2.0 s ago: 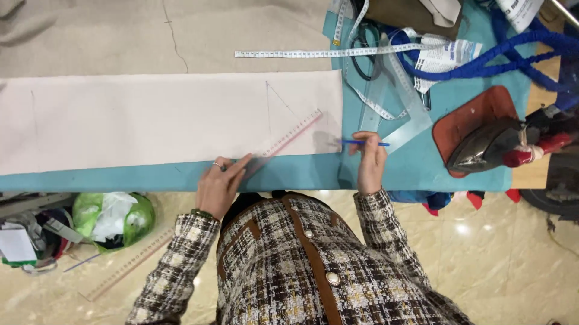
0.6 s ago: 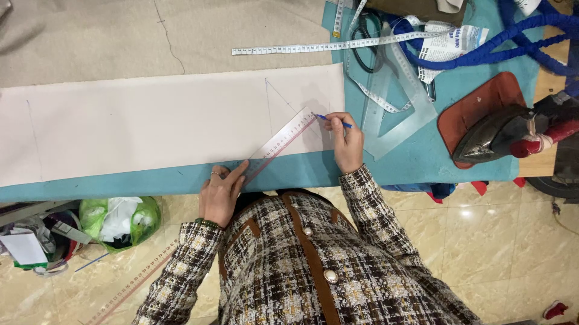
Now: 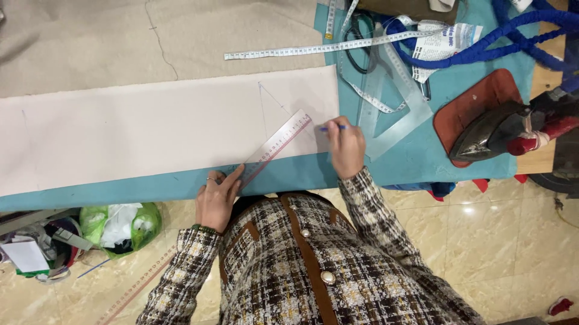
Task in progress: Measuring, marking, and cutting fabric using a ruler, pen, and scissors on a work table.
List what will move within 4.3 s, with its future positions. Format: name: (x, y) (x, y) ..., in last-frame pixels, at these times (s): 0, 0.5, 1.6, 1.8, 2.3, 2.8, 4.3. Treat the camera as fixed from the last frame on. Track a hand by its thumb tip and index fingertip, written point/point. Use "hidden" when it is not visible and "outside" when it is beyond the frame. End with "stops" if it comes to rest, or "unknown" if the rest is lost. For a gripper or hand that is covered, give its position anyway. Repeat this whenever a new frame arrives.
long clear ruler with red markings: (239, 180) (142, 115) (148, 51) stops
blue pen: (333, 128) (318, 153) (262, 98) (260, 97) (268, 109) (260, 96) (283, 122)
left hand: (236, 181)/(240, 166) (149, 105)/(156, 84) (245, 74)/(259, 70) stops
right hand: (334, 120)/(328, 127) (317, 147)/(314, 152) (263, 91)/(264, 96) (261, 88)/(261, 94) (271, 103)/(272, 106) (261, 89)/(261, 93) (285, 115)/(285, 119)

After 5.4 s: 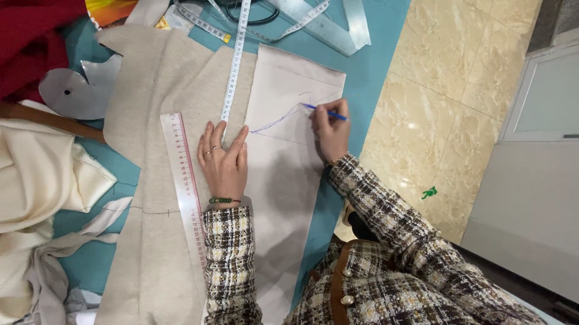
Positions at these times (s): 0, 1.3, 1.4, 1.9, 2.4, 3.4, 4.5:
blue pen: (325, 111) (356, 100) (346, 100) (377, 97) (377, 67) (354, 56) (427, 60)
left hand: (243, 142)/(248, 129) (245, 143)/(250, 128) (245, 143)/(251, 128) (248, 143)/(253, 128) (328, 144)/(315, 120) (368, 103)/(345, 89) (398, 123)/(390, 99)
right hand: (320, 105)/(322, 107) (351, 94)/(353, 96) (344, 94)/(346, 96) (375, 87)/(373, 91) (363, 65)/(361, 67) (339, 66)/(344, 69) (402, 65)/(388, 75)

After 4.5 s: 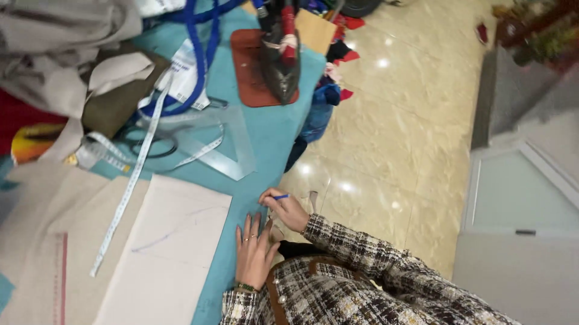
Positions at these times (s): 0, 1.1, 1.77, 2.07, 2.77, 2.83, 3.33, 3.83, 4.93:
blue pen: (278, 198) (228, 170) (210, 105) (210, 105) (210, 105) (210, 105) (210, 105) hidden hidden
white measuring tape: (149, 135) (149, 135) (149, 135) (161, 139) (151, 171) (153, 169) (166, 137) (192, 128) (208, 146)
left hand: (279, 242)/(271, 220) (234, 257)/(206, 240) (229, 247)/(193, 244) (212, 265)/(173, 273) (173, 317)/(136, 319) (179, 313)/(142, 312) (192, 277)/(161, 262) (188, 279)/(160, 262) (189, 277)/(155, 262)
right hand: (264, 197)/(259, 202) (236, 166)/(225, 164) (158, 144)/(155, 136) (127, 160)/(131, 158) (124, 233)/(114, 226) (124, 226)/(119, 220) (149, 184)/(153, 185) (170, 126)/(180, 127) (155, 247)/(160, 244)

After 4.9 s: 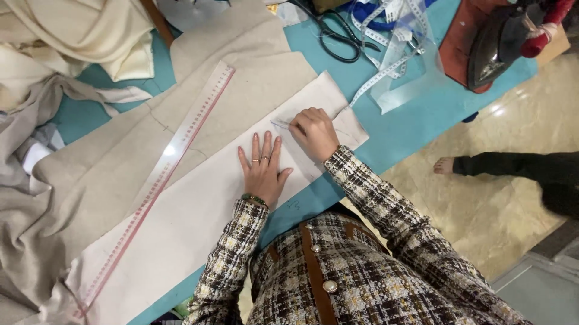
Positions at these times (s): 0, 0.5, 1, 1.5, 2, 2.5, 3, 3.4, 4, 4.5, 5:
white measuring tape: (385, 72) (378, 76) (377, 76) (378, 78) (380, 80) (380, 80) (370, 94) (380, 90) (384, 80) stops
left hand: (293, 169)/(280, 137) (297, 160)/(282, 130) (300, 155)/(284, 126) (301, 154)/(285, 126) (299, 154)/(284, 126) (299, 152)/(283, 124) (302, 153)/(286, 126) (301, 153)/(286, 126) stops
right hand: (289, 126)/(294, 127) (285, 129)/(292, 130) (286, 128)/(292, 129) (317, 131)/(322, 124) (320, 126)/(326, 126) (321, 128)/(324, 127) (325, 130)/(327, 130) (324, 130)/(325, 130) (322, 126)/(325, 126) stops

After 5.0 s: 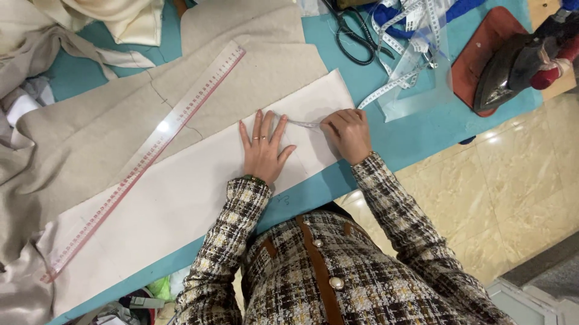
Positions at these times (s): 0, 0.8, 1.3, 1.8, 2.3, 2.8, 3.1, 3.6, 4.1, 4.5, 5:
white measuring tape: (394, 84) (374, 83) (378, 120) (402, 100) (406, 96) (408, 96) (409, 95) (410, 95) stops
left hand: (297, 145)/(286, 116) (293, 142)/(283, 135) (313, 141)/(311, 133) (277, 132)/(266, 123) (294, 142)/(287, 115) (294, 139)/(289, 116) (295, 138)/(289, 115) (294, 138)/(288, 115) (294, 138)/(289, 115) (301, 132)/(300, 112) (317, 122)/(313, 123)
right hand: (323, 122)/(326, 123) (296, 144)/(298, 143) (378, 100)/(386, 88) (295, 120)/(296, 119) (295, 124)/(297, 123) (295, 122)/(296, 122) (317, 130)/(319, 121) (323, 123)/(325, 122) (323, 123)/(325, 122) (322, 125)/(324, 123) (337, 126)/(340, 123)

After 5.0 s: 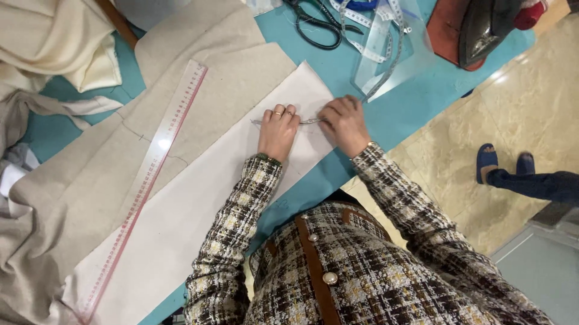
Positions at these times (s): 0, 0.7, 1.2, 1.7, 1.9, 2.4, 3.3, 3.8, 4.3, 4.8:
long clear ruler with red markings: (142, 187) (142, 187) (142, 187) (142, 187) (142, 187) (142, 187) (142, 187) (142, 187) (142, 187) (140, 210)
white measuring tape: (391, 70) (377, 72) (372, 75) (356, 77) (356, 82) (356, 82) outside outside stops
clear plastic set square: (392, 56) (392, 56) (392, 56) (392, 56) (392, 56) (392, 56) (392, 56) (390, 55) (441, 22) (428, 34)
left hand: (299, 122)/(295, 123) (298, 121)/(294, 124) (329, 121)/(326, 121) (327, 120)/(324, 122) (327, 119)/(323, 123) (326, 120)/(322, 122) (317, 161)/(289, 143) (316, 161)/(295, 147) (301, 186)/(287, 171) (163, 213)/(139, 210)
right hand: (320, 120)/(322, 117) (332, 125)/(337, 128) (333, 126)/(338, 126) (355, 137)/(360, 138) (350, 143)/(356, 147) (350, 142)/(356, 145) outside (388, 30)/(375, 15) (407, 31)/(400, 13) (370, 8)/(377, 2)

